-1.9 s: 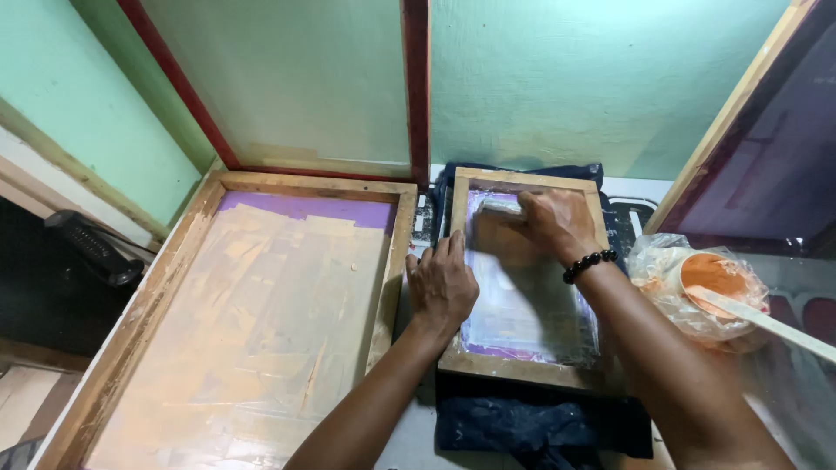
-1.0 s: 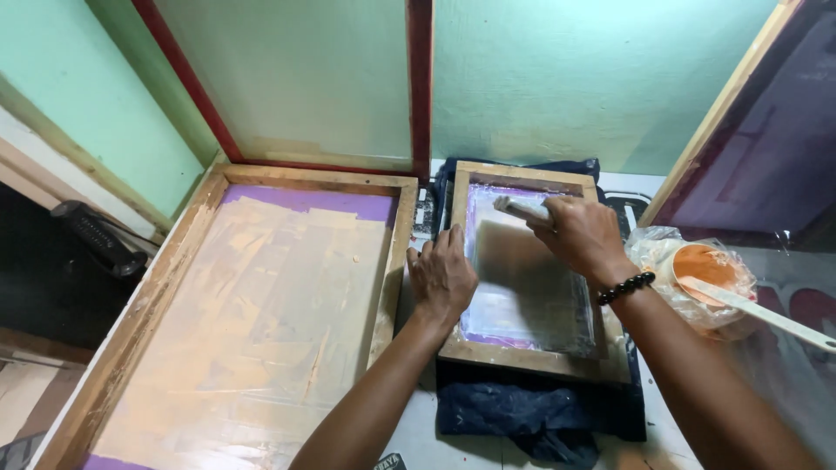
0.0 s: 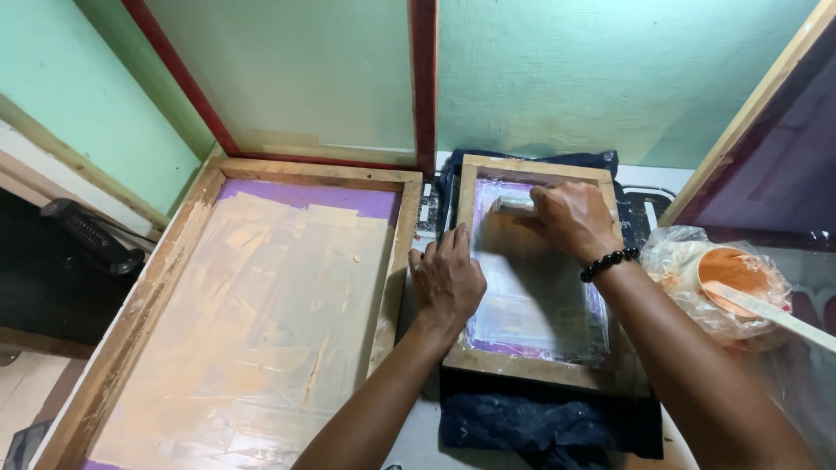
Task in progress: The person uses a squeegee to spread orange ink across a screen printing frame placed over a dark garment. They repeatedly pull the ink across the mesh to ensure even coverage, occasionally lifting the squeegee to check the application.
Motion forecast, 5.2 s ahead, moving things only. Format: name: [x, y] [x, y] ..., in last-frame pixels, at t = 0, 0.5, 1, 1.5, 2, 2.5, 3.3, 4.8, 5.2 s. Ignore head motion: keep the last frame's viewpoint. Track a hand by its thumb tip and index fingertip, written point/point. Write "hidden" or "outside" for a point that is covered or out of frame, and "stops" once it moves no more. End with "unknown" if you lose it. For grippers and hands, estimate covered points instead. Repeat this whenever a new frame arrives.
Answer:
squeegee with grey handle: [530, 215] [550, 266] [536, 264] [532, 204] [535, 287] [540, 234] [533, 217] [547, 208] [532, 228]
right hand: [527, 225]/[546, 214] [543, 271]/[562, 268] [534, 280]/[534, 279] [543, 211]/[549, 206] [535, 289]/[539, 286] [540, 245]/[545, 234] [533, 226]/[541, 210] [561, 218]/[571, 211] [534, 239]/[547, 228]

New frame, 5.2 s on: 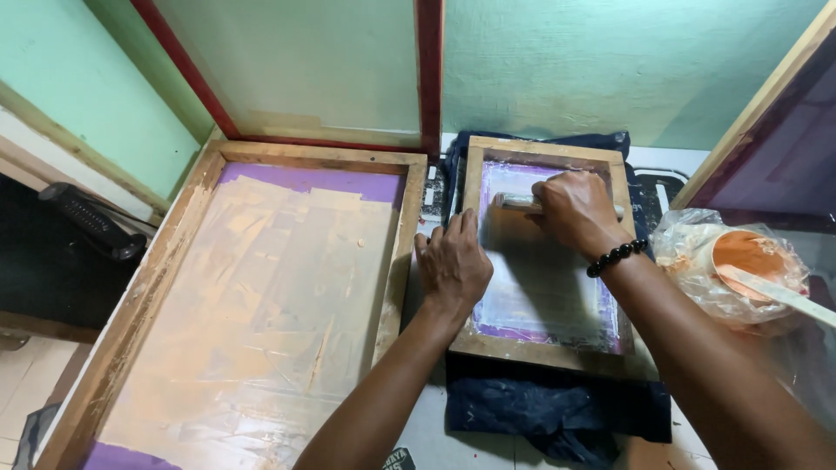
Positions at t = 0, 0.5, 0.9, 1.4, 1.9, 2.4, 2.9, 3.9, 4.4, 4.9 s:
squeegee with grey handle: [538, 211] [553, 266] [547, 223] [561, 193] [539, 209] [565, 231] [547, 256] [541, 282] [602, 239] [662, 247]
left hand: [471, 239]/[472, 216] [470, 244]/[472, 219] [471, 247]/[473, 223] [471, 248]/[472, 220] [471, 244]/[473, 218] [471, 244]/[472, 221] [471, 245]/[471, 217] [471, 243]/[470, 216] [554, 212]/[566, 163] [542, 239]/[556, 198]
right hand: [541, 222]/[554, 211] [558, 280]/[560, 258] [545, 233]/[545, 226] [569, 211]/[574, 190] [536, 221]/[546, 206] [563, 243]/[571, 223] [536, 268]/[539, 263] [538, 285]/[546, 279] [554, 230]/[577, 214] [673, 219]/[654, 217]

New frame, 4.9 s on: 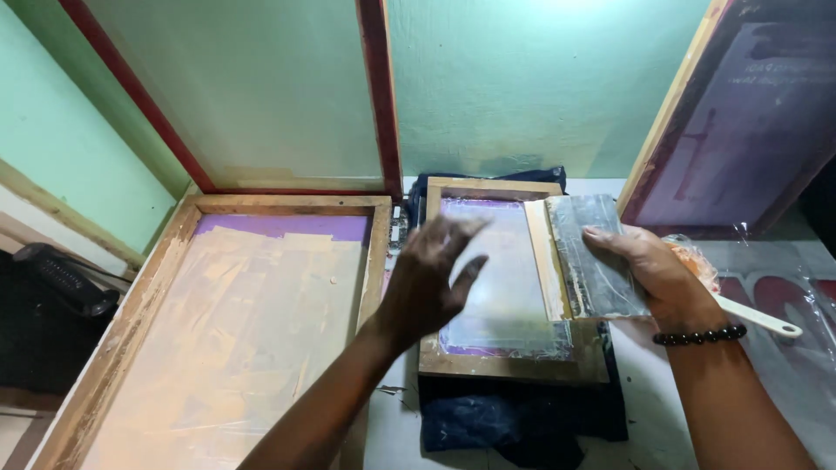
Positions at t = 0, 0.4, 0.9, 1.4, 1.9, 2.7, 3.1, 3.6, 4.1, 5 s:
squeegee with grey handle: [588, 258] [584, 296] [578, 307] [578, 309] [613, 312] [693, 381] [572, 299] [516, 356] [535, 349] [537, 342]
plastic-wrapped tub of orange ink: [692, 265] [692, 265] [692, 265] [692, 265] [692, 265] [692, 265] [692, 265] [692, 265] [692, 265] [694, 366]
white plastic spatula: [745, 312] [745, 312] [745, 312] [745, 312] [745, 312] [745, 312] [745, 312] [745, 312] [718, 306] [743, 410]
left hand: [482, 258]/[487, 222] [514, 363]/[549, 346] [509, 323]/[534, 311] [489, 284]/[516, 272] [486, 266]/[495, 227] [495, 278]/[488, 279] [534, 271]/[554, 218] [493, 372]/[507, 349] [561, 376]/[576, 360] [667, 394]/[700, 295]
right hand: [591, 234]/[578, 235] [577, 271]/[574, 279] [569, 282]/[567, 282] [567, 282]/[569, 282] [609, 285]/[609, 291] [705, 350]/[689, 329] [566, 308]/[587, 282] [520, 381]/[515, 341] [731, 312]/[770, 312] [773, 398]/[751, 397]

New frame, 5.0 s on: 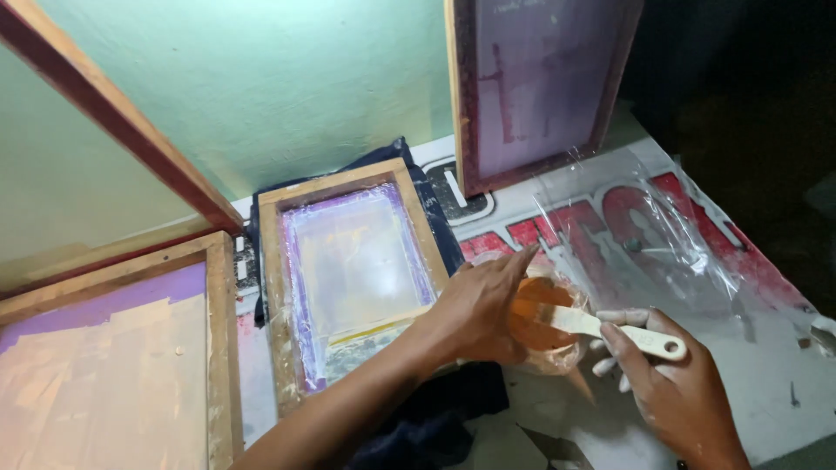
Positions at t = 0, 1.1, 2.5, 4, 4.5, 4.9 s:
plastic-wrapped tub of orange ink: [538, 320] [544, 344] [543, 339] [503, 371] stops
white plastic spatula: [611, 330] [614, 372] [633, 368] [358, 270] [360, 280] [419, 264]
left hand: [524, 355]/[535, 242] [533, 394]/[529, 305] [534, 384]/[531, 300] [325, 385]/[294, 324] [328, 376]/[304, 318] [333, 370]/[305, 312]
right hand: [610, 328]/[597, 329] [604, 379]/[610, 379] [633, 366]/[623, 362] [369, 308]/[348, 278] [378, 330]/[378, 319] [421, 304]/[407, 272]

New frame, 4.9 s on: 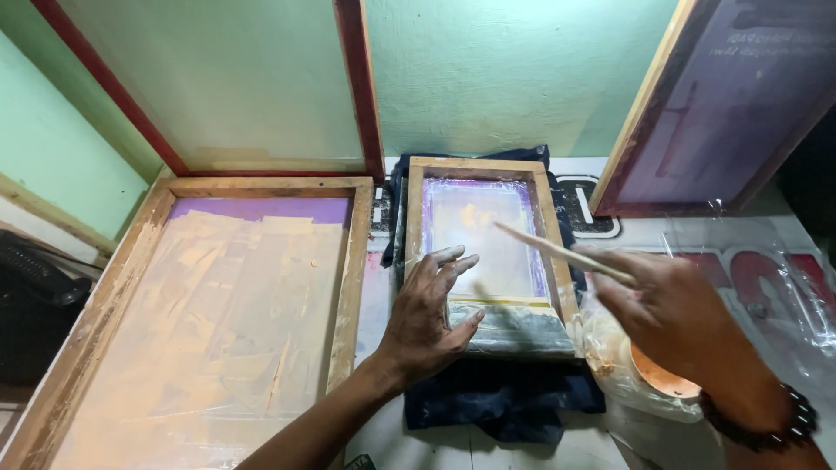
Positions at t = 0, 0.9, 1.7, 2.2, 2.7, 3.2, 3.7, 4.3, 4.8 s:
squeegee with grey handle: [507, 328] [507, 328] [507, 328] [507, 328] [502, 301] [493, 207] [485, 224] [486, 228] [480, 214]
plastic-wrapped tub of orange ink: [657, 366] [682, 363] [646, 246] [633, 244] stops
white plastic spatula: [567, 255] [697, 259] stops
left hand: [480, 316]/[477, 257] [657, 415]/[657, 306] [620, 284]/[621, 200] [470, 307]/[463, 244] [426, 270]/[424, 237] [422, 249]/[430, 227] stops
right hand: [594, 280]/[578, 252] [719, 460]/[774, 430] [707, 333]/[729, 296] [524, 386]/[529, 331] [525, 313]/[510, 274] [517, 213]/[505, 194] [500, 228]/[497, 223] [495, 240]/[493, 239] [496, 222]/[495, 211]

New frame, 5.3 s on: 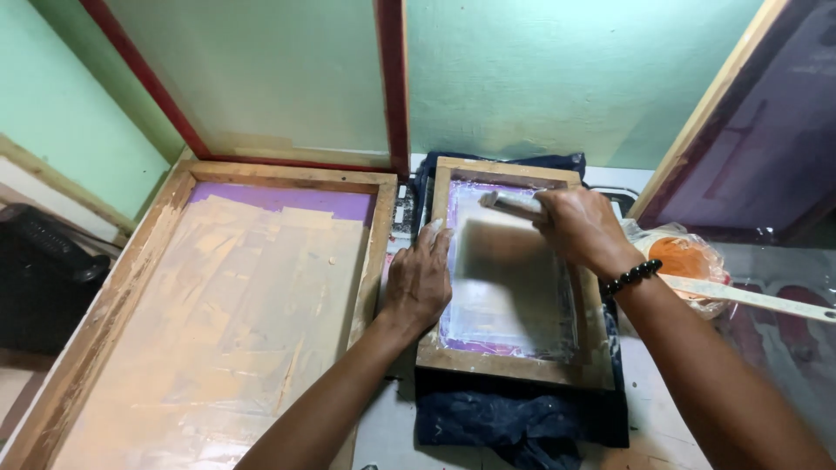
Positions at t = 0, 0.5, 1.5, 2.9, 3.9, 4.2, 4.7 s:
squeegee with grey handle: [525, 213] [526, 236] [511, 241] [511, 248] [516, 225] [515, 263] [510, 248]
left hand: [441, 260]/[450, 232] [443, 262]/[450, 233] [441, 261]/[449, 234] [443, 265]/[449, 237] [493, 228]/[496, 213] [490, 279]/[494, 255] [479, 244]/[486, 240]
right hand: [545, 231]/[545, 214] [545, 242]/[555, 238] [519, 255]/[524, 255] [523, 262]/[521, 262] [535, 225]/[539, 222] [529, 265]/[538, 265] [530, 259]/[536, 253]

